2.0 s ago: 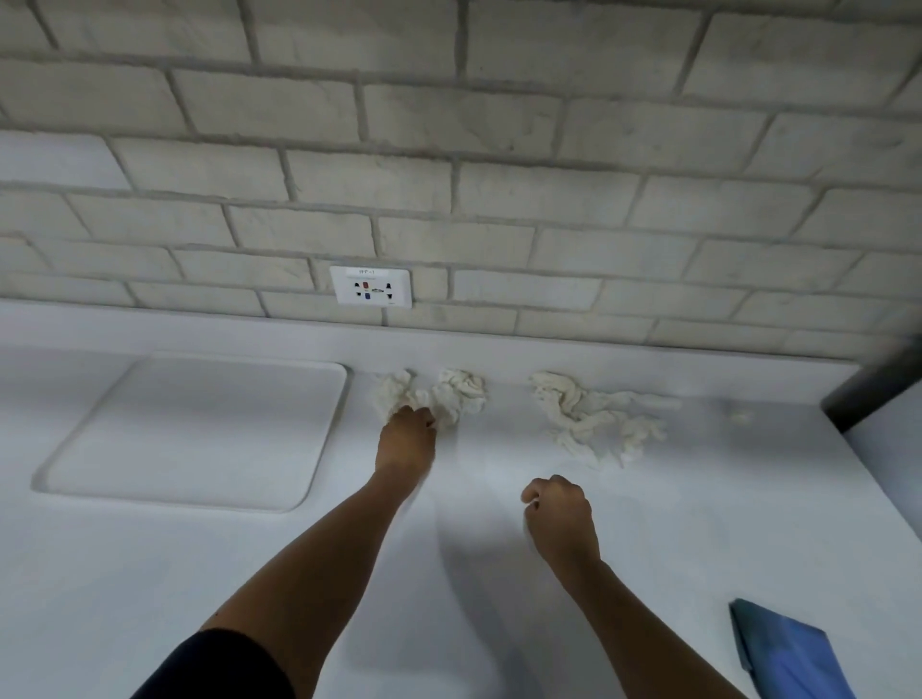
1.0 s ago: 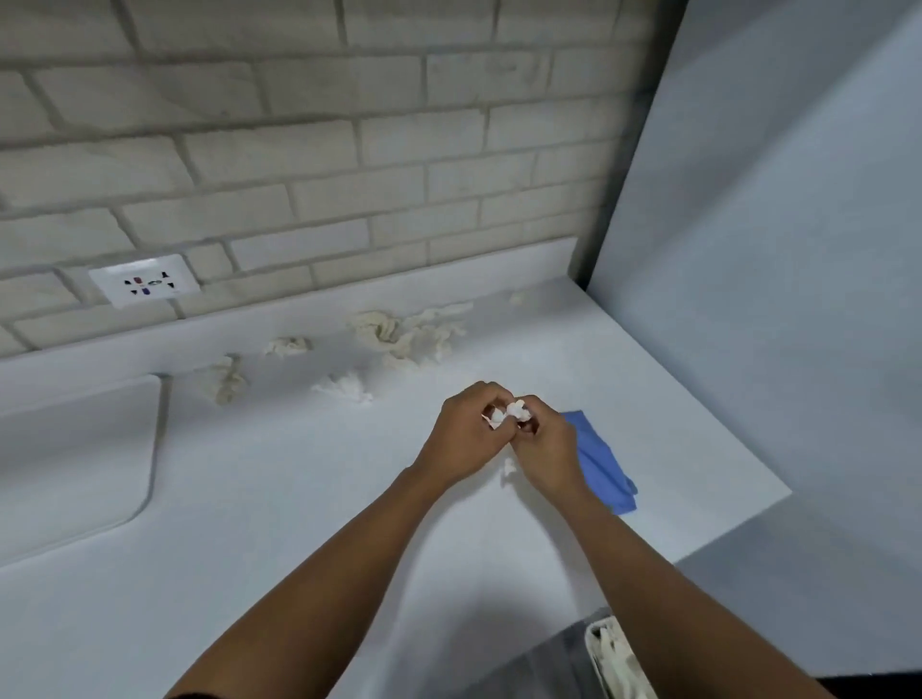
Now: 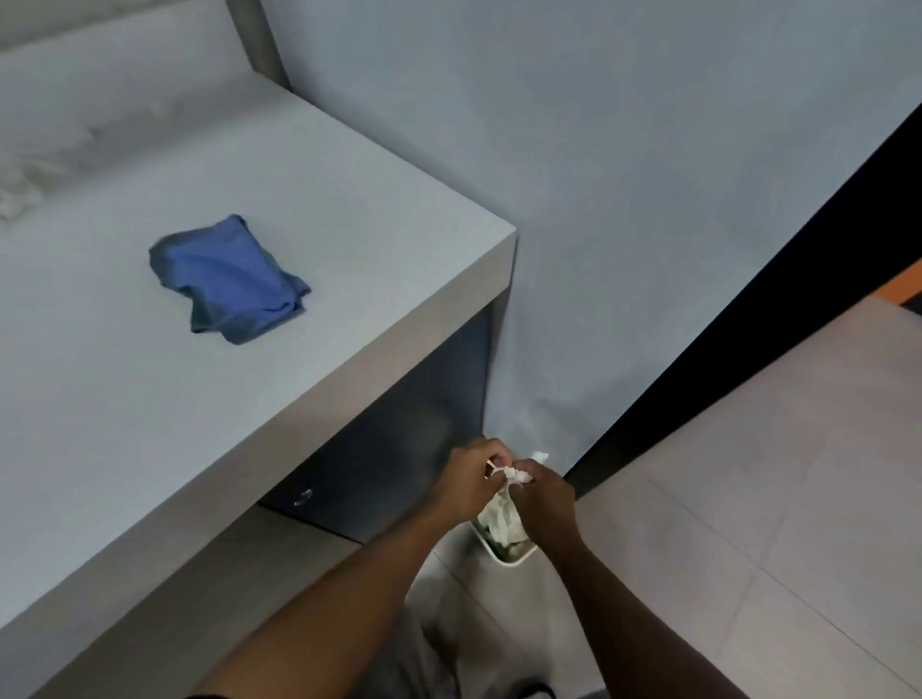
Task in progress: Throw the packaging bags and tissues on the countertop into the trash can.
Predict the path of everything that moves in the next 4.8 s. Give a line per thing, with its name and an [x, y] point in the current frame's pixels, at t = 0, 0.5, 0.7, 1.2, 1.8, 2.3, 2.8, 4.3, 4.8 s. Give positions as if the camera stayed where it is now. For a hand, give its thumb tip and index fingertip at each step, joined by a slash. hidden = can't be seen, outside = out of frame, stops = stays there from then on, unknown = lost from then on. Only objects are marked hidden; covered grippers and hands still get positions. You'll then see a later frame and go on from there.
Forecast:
crumpled white tissue wad: [514, 473] [486, 499] [495, 495] [495, 495] hidden hidden hidden hidden hidden
crumpled white tissue piece: outside outside outside outside outside outside outside hidden [295, 256]
small white tissue piece: outside outside outside outside outside outside outside hidden [387, 311]
left hand: [502, 474]/[504, 470] [488, 483]/[495, 471] [492, 476]/[496, 469] [522, 378]/[535, 390] outside outside outside outside [269, 241]/[257, 246]
right hand: [517, 485]/[507, 480] [497, 506]/[503, 482] [501, 505]/[506, 488] [535, 396]/[527, 405] outside outside outside outside [296, 275]/[277, 256]

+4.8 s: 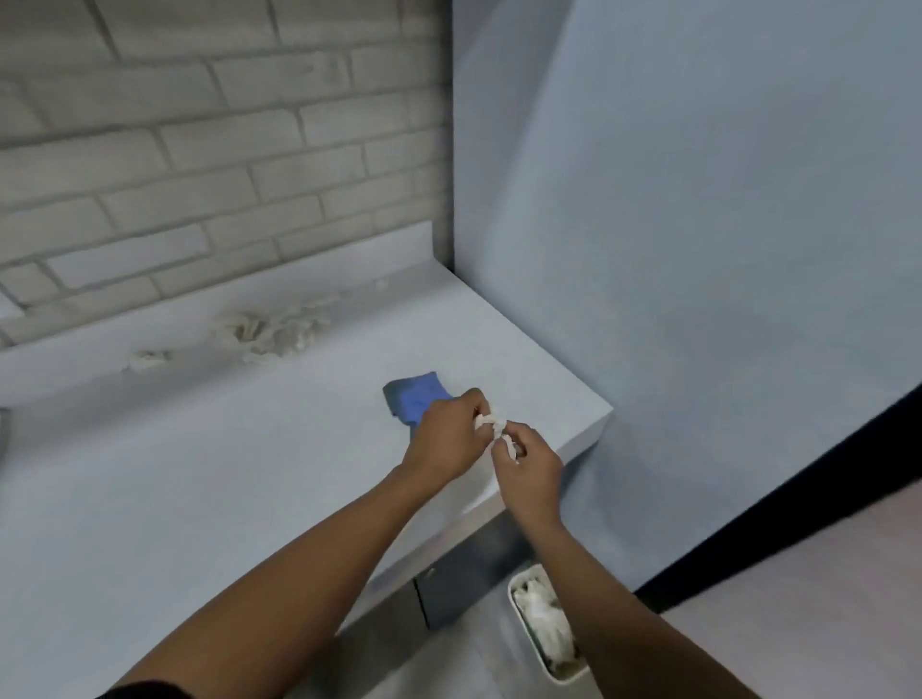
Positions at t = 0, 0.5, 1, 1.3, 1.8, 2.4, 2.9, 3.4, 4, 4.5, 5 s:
crumpled white tissue piece: [487, 422] [556, 529] [537, 585] [535, 588] hidden hidden hidden hidden hidden hidden hidden
small white tissue piece: [509, 444] [589, 543] [571, 610] [564, 625] hidden hidden hidden hidden hidden hidden hidden
small crumpled tissue ball: [148, 359] [148, 359] [148, 359] [148, 359] [148, 359] [148, 359] [148, 359] [148, 359] [155, 363] [133, 350] [228, 339]
large crumpled white tissue: [242, 329] [242, 329] [242, 329] [242, 329] [242, 329] [242, 329] [242, 329] [242, 329] [227, 324] [175, 307] [245, 337]
left hand: [492, 425]/[486, 426] [558, 527]/[560, 527] [543, 589]/[536, 587] [546, 591]/[541, 578] [584, 549]/[585, 552] [344, 405]/[351, 410] [70, 411]/[85, 410] [120, 381]/[120, 370] [153, 370]/[158, 366] [112, 349]/[119, 353] [207, 345]/[218, 332]
right hand: [501, 443]/[494, 433] [612, 548]/[603, 548] [571, 613]/[567, 608] [564, 630]/[564, 615] [596, 571]/[591, 566] [396, 416]/[392, 408] [153, 401]/[157, 383] [192, 362]/[202, 333] [201, 353]/[209, 331] [153, 311]/[157, 299] [250, 324]/[242, 321]

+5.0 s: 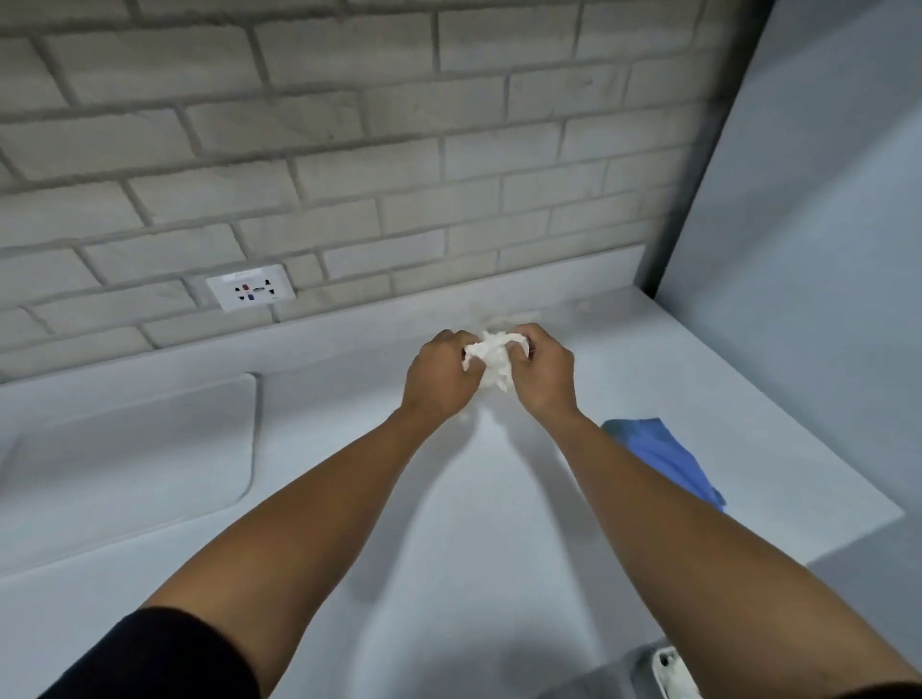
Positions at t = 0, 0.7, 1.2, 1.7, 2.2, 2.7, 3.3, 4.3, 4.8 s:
small crumpled tissue ball: [477, 353] [908, 559] outside [731, 687] [717, 698] hidden hidden hidden hidden
large crumpled white tissue: [501, 356] outside outside outside outside outside hidden hidden hidden
left hand: [474, 360]/[480, 347] [897, 566]/[886, 584] [911, 627]/[885, 650] [731, 683]/[724, 674] outside/[709, 690] [886, 648]/[888, 666] [582, 471]/[572, 468] [444, 369]/[444, 350] [459, 374]/[468, 358]
right hand: [517, 347]/[508, 341] outside outside outside outside [911, 666]/[894, 644] [583, 474]/[579, 460] [472, 385]/[471, 353] [501, 380]/[482, 381]

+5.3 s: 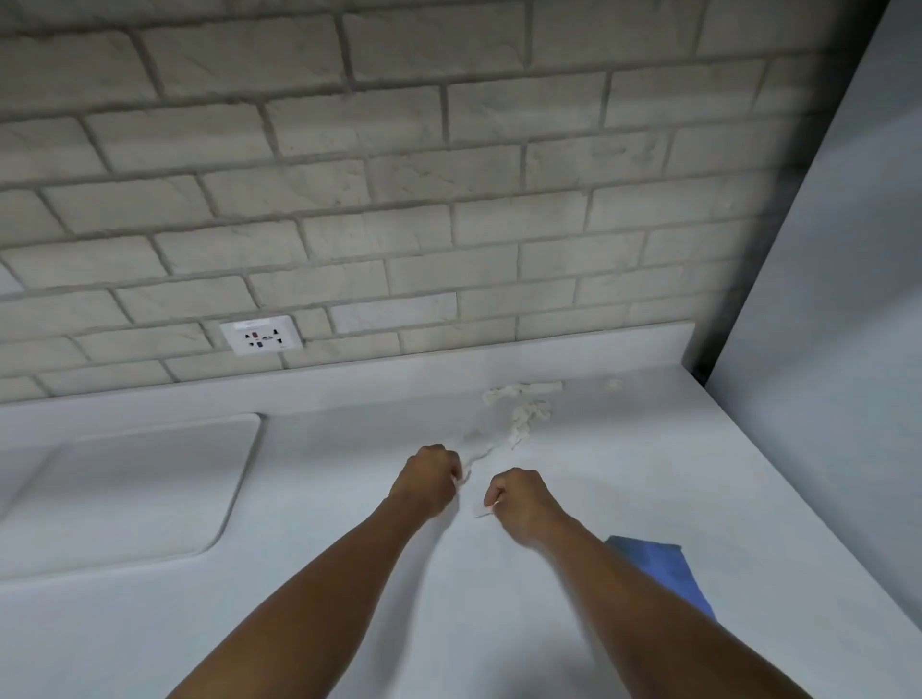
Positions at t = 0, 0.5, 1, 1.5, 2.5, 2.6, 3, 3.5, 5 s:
torn white tissue scraps: [475, 478] [462, 579] outside outside outside outside outside outside hidden
left hand: [440, 478]/[457, 478] [439, 573]/[449, 563] outside outside outside outside outside outside [501, 453]/[509, 426]
right hand: [516, 506]/[489, 512] [496, 576]/[491, 565] outside outside unknown

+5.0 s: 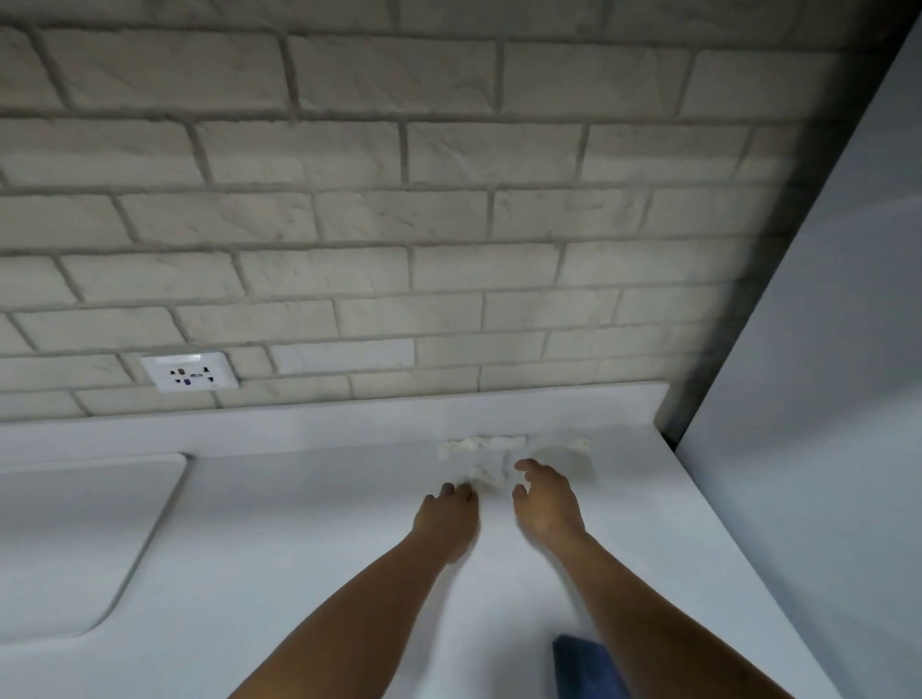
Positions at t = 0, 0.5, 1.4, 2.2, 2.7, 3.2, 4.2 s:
torn white tissue strips: [483, 461] [440, 466] [520, 467] [504, 488] [521, 583] outside outside
tiny white tissue scrap: [581, 445] [581, 445] [590, 450] [555, 497] [561, 597] outside outside
left hand: [451, 522]/[463, 489] [416, 523]/[428, 486] [523, 476]/[523, 451] [510, 493]/[512, 486] [522, 619]/[525, 607] outside outside
right hand: [521, 485]/[517, 463] [444, 462]/[459, 440] [589, 469]/[599, 434] [566, 509]/[552, 500] [561, 640]/[548, 596] outside outside

